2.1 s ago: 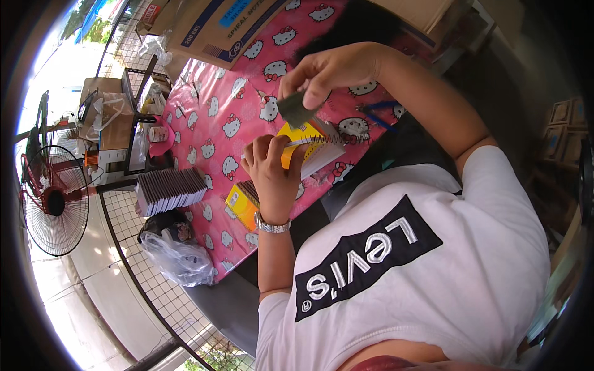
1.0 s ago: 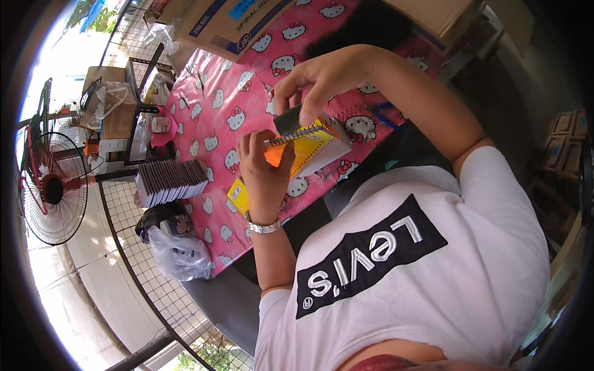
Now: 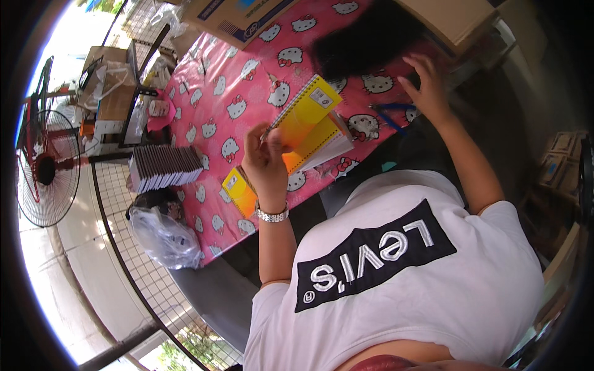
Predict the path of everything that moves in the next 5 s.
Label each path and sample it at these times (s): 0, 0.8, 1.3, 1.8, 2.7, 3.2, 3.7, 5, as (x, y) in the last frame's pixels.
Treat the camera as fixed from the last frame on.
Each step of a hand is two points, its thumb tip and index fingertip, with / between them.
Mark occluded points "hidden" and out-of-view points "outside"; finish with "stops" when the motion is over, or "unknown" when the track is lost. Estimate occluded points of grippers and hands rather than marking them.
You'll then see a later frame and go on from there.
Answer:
blue-handled pliers: (388, 113) (386, 113) (305, 145) (315, 147) (387, 114) stops
yellow-orange notebook: (302, 116) (302, 115) (305, 114) (285, 116) (240, 190) stops
yellow-orange notebook: (312, 143) (312, 143) (312, 143) (312, 143) (312, 143) (309, 127) (311, 122) (328, 126)
black spiral coil: hidden hidden hidden hidden hidden hidden (354, 54) (347, 128)
left hand: (277, 132)/(269, 125) (277, 132)/(272, 126) (280, 140)/(276, 131) (261, 148)/(256, 137) (237, 187)/(224, 179) (321, 149)/(316, 133) (313, 147)/(315, 133) (315, 133)/(314, 120)
right hand: (401, 81)/(405, 59) (391, 124)/(387, 102) (322, 159)/(302, 130) (325, 158)/(311, 135) (358, 49)/(362, 39) (356, 43)/(356, 34) (357, 60)/(345, 54) (367, 67)/(359, 54)

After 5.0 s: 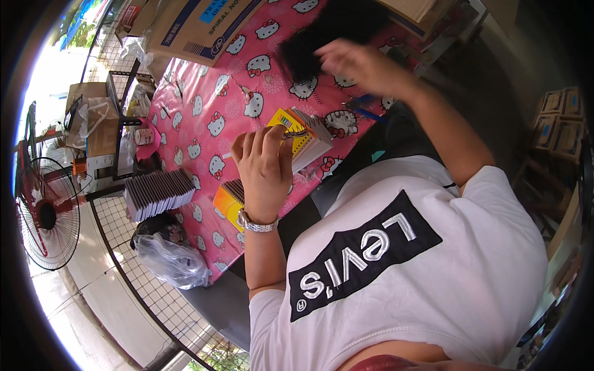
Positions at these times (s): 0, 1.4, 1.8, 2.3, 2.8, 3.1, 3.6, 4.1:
dark green rubber pad: hidden (267, 123) (245, 128) (256, 121) (395, 63) stops
blue-handled pliers: (366, 106) (366, 106) (366, 106) (366, 106) (366, 106) (363, 107) (269, 161) (305, 118)
yellow-orange notebook: (286, 137) (274, 140) (278, 135) (280, 134) (271, 124) (273, 124) (273, 120) (220, 158)
black spiral coil: (317, 130) (294, 127) (277, 124) (270, 127) (264, 111) (267, 114) (268, 114) (207, 159)
left hand: (286, 142)/(283, 129) (271, 142)/(255, 134) (259, 146)/(251, 140) (256, 145)/(250, 138) (243, 148)/(242, 140) (251, 146)/(246, 136) (254, 150)/(246, 138) (218, 186)/(212, 181)
right hand: (328, 65)/(319, 52) (282, 122)/(266, 115) (263, 125)/(255, 122) (272, 122)/(268, 116) (376, 97)/(376, 75) (370, 119)/(361, 96) (292, 172)/(265, 142) (321, 134)/(301, 105)

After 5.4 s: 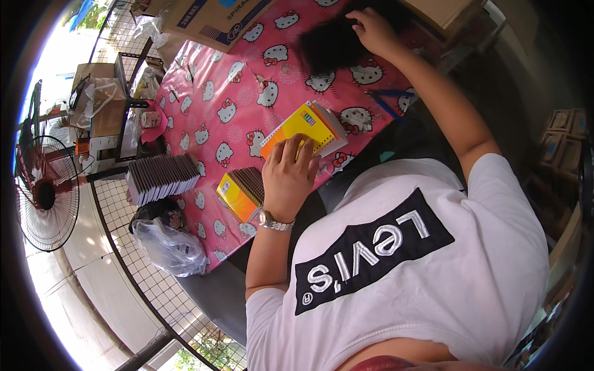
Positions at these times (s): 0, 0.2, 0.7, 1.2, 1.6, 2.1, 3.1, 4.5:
dark green rubber pad: (415, 66) (415, 66) (415, 66) (415, 66) (415, 66) (415, 66) (301, 107) hidden
black spiral coil: hidden hidden (342, 108) (330, 123) (328, 117) (328, 119) (338, 128) (312, 124)
left hand: (314, 158)/(311, 143) (303, 161)/(305, 145) (308, 152)/(303, 142) (285, 126)/(279, 111) (301, 132)/(298, 121) (310, 129)/(304, 116) (299, 140)/(288, 126) (303, 135)/(286, 128)
right hand: (354, 25)/(349, 17) (363, 44)/(354, 34) (339, 116)/(327, 104) (325, 137)/(312, 103) (330, 120)/(312, 109) (335, 128)/(306, 107) (318, 111)/(294, 111) (332, 123)/(335, 109)

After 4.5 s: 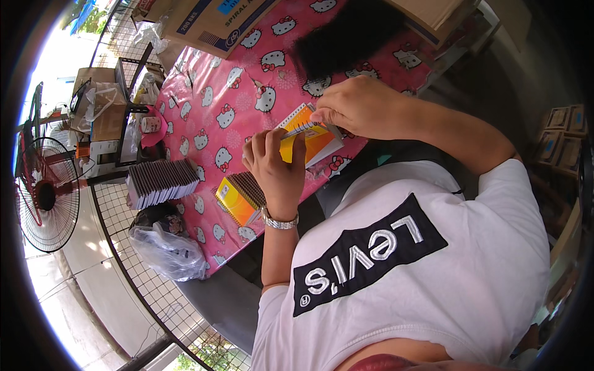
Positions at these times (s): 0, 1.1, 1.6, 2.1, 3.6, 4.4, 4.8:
dark green rubber pad: hidden (361, 84) (354, 97) (298, 122) (409, 63) stops
blue-handled pliers: (389, 95) (389, 95) (389, 95) (389, 95) (376, 105) (283, 152) (358, 95)
yellow-orange notebook: (292, 142) (289, 144) (295, 146) (289, 148) (277, 118) (281, 115) (222, 173)
black spiral coil: (308, 126) (306, 130) (333, 126) (320, 128) (274, 106) (277, 111) (224, 172)
left hand: (300, 137)/(283, 130) (299, 140)/(285, 131) (299, 141)/(285, 134) (295, 146)/(283, 136) (258, 141)/(260, 135) (268, 150)/(260, 139) (204, 193)/(201, 182)
right hand: (328, 125)/(331, 111) (306, 138)/(311, 124) (353, 109)/(355, 88) (320, 121)/(304, 112) (377, 118)/(373, 95) (303, 166)/(283, 146) (357, 112)/(349, 91)

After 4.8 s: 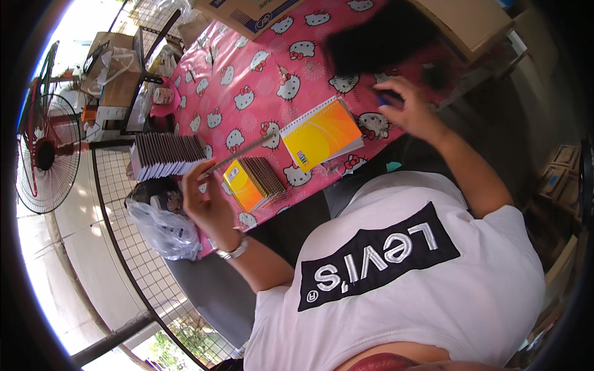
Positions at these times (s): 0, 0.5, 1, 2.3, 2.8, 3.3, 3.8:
blue-handled pliers: (388, 98) (410, 110) stops
yellow-orange notebook: (239, 154) (237, 185) (239, 180) (254, 183) stops
yellow-orange notebook: (321, 134) (321, 134) (321, 134) (315, 123) (317, 123) (315, 127) (326, 130)
left hand: (215, 172)/(213, 160) (232, 178)/(220, 169) (239, 182)/(226, 175) (325, 142)/(327, 129) (327, 144)/(329, 127) (322, 146)/(321, 130) (318, 126)/(315, 114)
right hand: (382, 115)/(377, 93) (358, 52)/(362, 43) (373, 30)/(369, 25) (363, 121)/(347, 116) (363, 124)/(348, 119) (343, 122)/(342, 127) (343, 137)/(339, 99)

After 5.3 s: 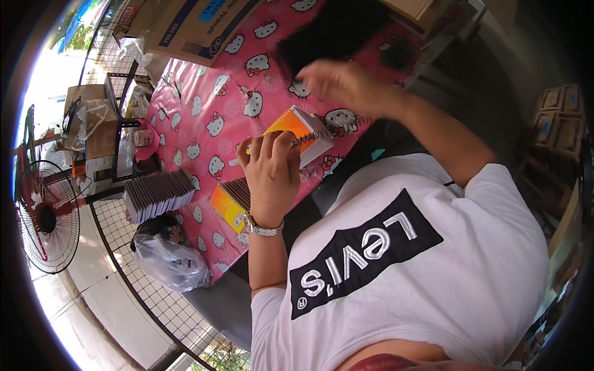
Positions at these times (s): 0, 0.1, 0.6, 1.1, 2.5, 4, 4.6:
dark green rubber pad: (396, 53) (387, 58) (286, 126) (293, 121) (386, 58) hidden hidden
yellow-orange notebook: (283, 144) (281, 144) (281, 151) (278, 152) (274, 122) (228, 206) (226, 205)
black spiral coil: (327, 132) (325, 134) (322, 132) (310, 133) (263, 113) (219, 218) hidden
left hand: (292, 149)/(291, 134) (293, 150)/(295, 134) (291, 147)/(279, 136) (292, 144)/(275, 133) (247, 150)/(251, 143) (229, 229)/(224, 228) (236, 208)/(226, 208)
right hand: (321, 94)/(316, 79) (358, 60)/(362, 42) (293, 133)/(288, 129) (295, 137)/(291, 126) (372, 98)/(369, 74) (335, 38)/(336, 26) (327, 18)/(322, 8)

